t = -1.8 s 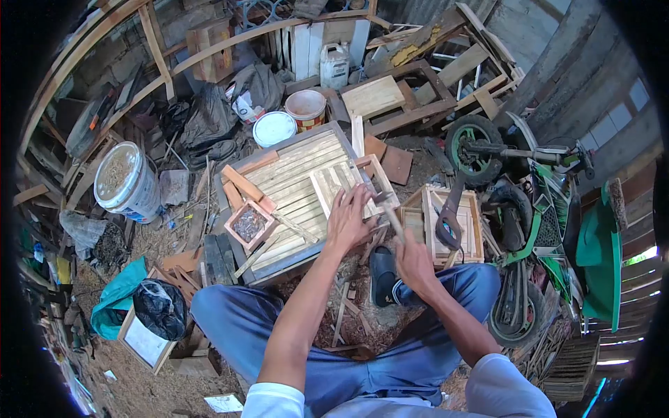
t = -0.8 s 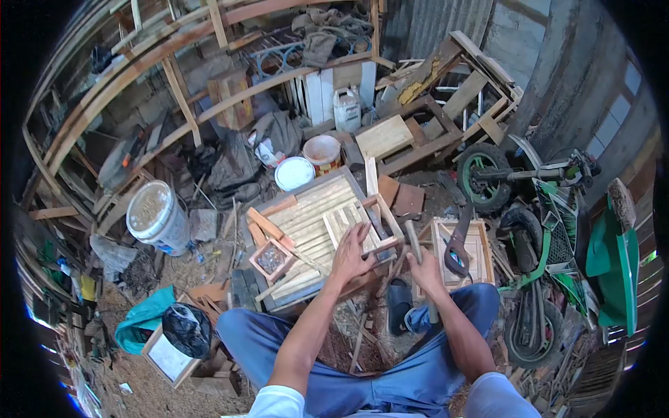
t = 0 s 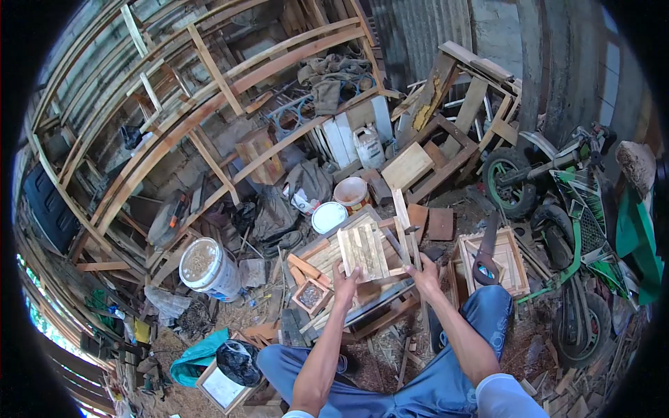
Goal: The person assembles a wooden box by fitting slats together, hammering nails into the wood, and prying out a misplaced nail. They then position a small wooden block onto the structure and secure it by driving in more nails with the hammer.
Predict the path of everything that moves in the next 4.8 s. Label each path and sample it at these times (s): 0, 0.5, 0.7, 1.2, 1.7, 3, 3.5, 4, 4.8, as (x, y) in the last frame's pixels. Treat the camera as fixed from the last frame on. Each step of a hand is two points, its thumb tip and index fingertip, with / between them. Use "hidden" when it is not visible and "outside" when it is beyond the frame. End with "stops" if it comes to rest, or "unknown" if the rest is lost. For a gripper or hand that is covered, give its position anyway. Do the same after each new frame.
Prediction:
hammer with wooden handle: (416, 256) (404, 250) (391, 265) (391, 249) (363, 263) (370, 267) (383, 267) (392, 259) (386, 260)
slatted wooden box frame: (373, 252) (357, 264) (350, 271) (344, 257) (327, 274) (353, 274) (359, 275) (351, 270) (320, 262)
left hand: (359, 267)/(345, 260) (328, 262)/(326, 248) (318, 258)/(319, 247) (307, 270)/(303, 254) (318, 285)/(304, 273) (350, 284)/(344, 273) (345, 280)/(345, 277) (327, 276)/(336, 271) (299, 280)/(310, 275)
right hand: (406, 267)/(409, 254) (396, 256)/(402, 239) (379, 260)/(382, 245) (378, 247)/(382, 238) (349, 270)/(349, 255) (355, 273)/(358, 262) (370, 271)/(371, 263) (380, 260)/(378, 252) (369, 260)/(377, 257)

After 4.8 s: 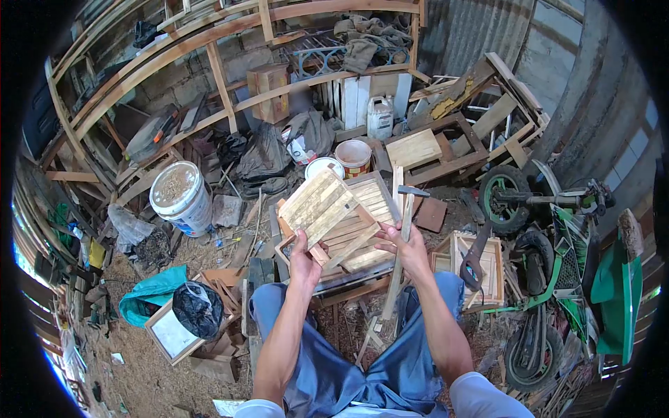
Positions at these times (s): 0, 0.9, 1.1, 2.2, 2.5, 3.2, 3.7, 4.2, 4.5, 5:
hammer with wooden handle: (405, 232) (412, 236) (410, 241) (421, 242) (420, 238) (413, 247) (409, 252) (404, 241) (398, 244) (398, 244)
slatted wooden box frame: (329, 216) (346, 211) (350, 219) (361, 205) (360, 203) (363, 217) (364, 221) (363, 218) stops
left hand: (297, 230)/(310, 227) (336, 245)/(316, 219) (329, 237)/(319, 226) (341, 236)/(333, 221) (336, 232)/(331, 220) (350, 253)/(339, 230) (351, 255)/(339, 234) (345, 248)/(337, 234) stops
right hand: (388, 227)/(394, 226) (399, 224)/(405, 224) (395, 228)/(398, 230) (402, 234)/(413, 230) (400, 237)/(411, 229) (396, 242)/(405, 238) (395, 247)/(402, 243) (389, 240)/(396, 237) (384, 245)/(392, 239) (387, 244)/(393, 233)

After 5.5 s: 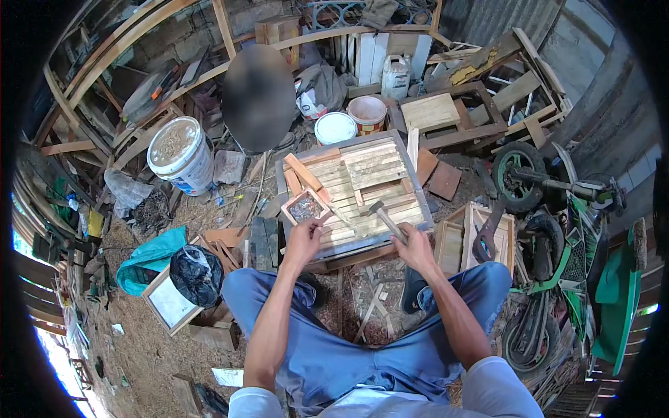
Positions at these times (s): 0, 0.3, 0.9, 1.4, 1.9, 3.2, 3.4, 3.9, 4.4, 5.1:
short pale wooden slat: hidden hidden hidden hidden hidden (358, 210) (343, 210) (376, 178) (383, 179) (383, 184)
left hand: (320, 228)/(320, 225) (342, 240)/(341, 229) (386, 241)/(390, 231) (504, 258)/(509, 254) (497, 252)/(504, 248) (329, 214)/(328, 204) (326, 219)/(321, 202) (352, 186)/(350, 180) (355, 190)/(352, 185) (356, 196)/(351, 195)
right hand: (394, 237)/(397, 228) (388, 243)/(389, 232) (444, 229)/(445, 220) (513, 267)/(514, 264) (502, 268)/(504, 268) (359, 230)/(367, 219) (342, 231)/(350, 220) (395, 175)/(400, 164) (413, 181)/(412, 174) (411, 185)/(409, 180)

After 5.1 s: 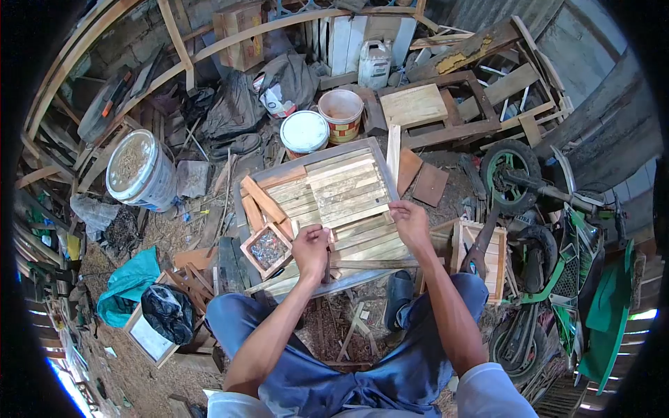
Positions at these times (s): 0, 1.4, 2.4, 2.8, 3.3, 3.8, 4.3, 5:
slatted wooden box frame: (350, 195) (357, 211) stops
short pale wooden slat: (358, 216) (362, 229) stops
left hand: (326, 230)/(320, 227) (329, 240)/(323, 234) (329, 241)/(325, 235) (329, 241)/(324, 233) (330, 242)/(325, 235) (320, 241)/(317, 233) (316, 275)/(315, 267) (268, 254)/(265, 247)
right hand: (392, 212)/(390, 206) (398, 229)/(400, 224) (398, 234)/(398, 226) (400, 235)/(399, 227) (399, 233)/(399, 227) (367, 254)/(366, 249) (350, 273)/(346, 265) (334, 271)/(339, 258)

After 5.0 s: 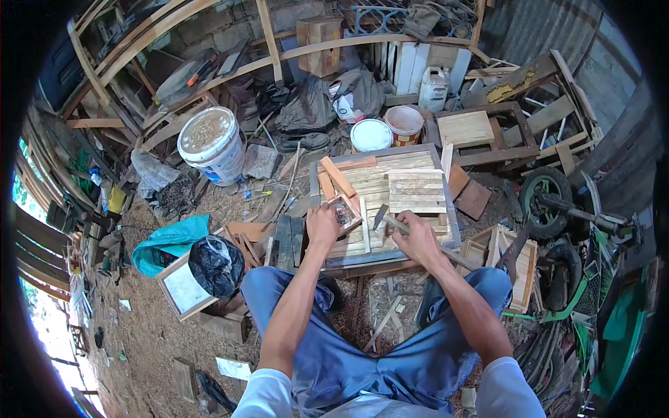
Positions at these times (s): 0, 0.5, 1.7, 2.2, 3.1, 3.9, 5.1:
hammer with wooden handle: (410, 232) (419, 224) (423, 298) (394, 281) (355, 280) (342, 274) (340, 267)
small metal nail: hidden hidden (396, 291) (333, 277) (315, 263) stops
left hand: (337, 218)/(335, 213) (332, 208)/(335, 203) (393, 297)/(394, 290) (334, 279)/(332, 269) (317, 262)/(314, 259) stops
right hand: (396, 231)/(401, 221) (413, 221)/(416, 211) (400, 293)/(401, 284) (381, 280)/(387, 265) (342, 287)/(343, 275) (339, 286)/(343, 276) (335, 283)/(339, 270)

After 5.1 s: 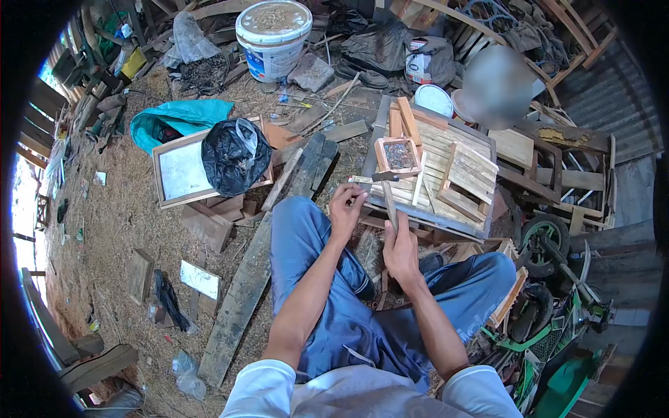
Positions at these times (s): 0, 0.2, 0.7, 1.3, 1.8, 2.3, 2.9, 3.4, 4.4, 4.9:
hammer with wooden handle: (392, 209) (394, 209) (391, 215) (390, 210) (384, 213) (390, 210) (441, 207) (484, 220) (521, 248) (498, 230)
small metal nail: (363, 192) (357, 190) (362, 191) (363, 190) (362, 190) (363, 190) (386, 193) (465, 219) (504, 242) (480, 227)
left hand: (364, 196)/(362, 192) (360, 191)/(359, 186) (366, 195)/(364, 190) (366, 195)/(365, 189) (367, 194)/(364, 190) (366, 196)/(363, 191) (389, 198)/(389, 191) (462, 215)/(462, 212) (502, 239)/(502, 224) (479, 226)/(481, 212)
right hand: (389, 223)/(395, 211) (393, 222)/(397, 212) (389, 225)/(395, 213) (389, 224)/(394, 216) (385, 226)/(390, 215) (386, 225)/(392, 217) (435, 217)/(435, 214) (476, 226)/(474, 224) (513, 247)/(509, 242) (488, 232)/(483, 233)

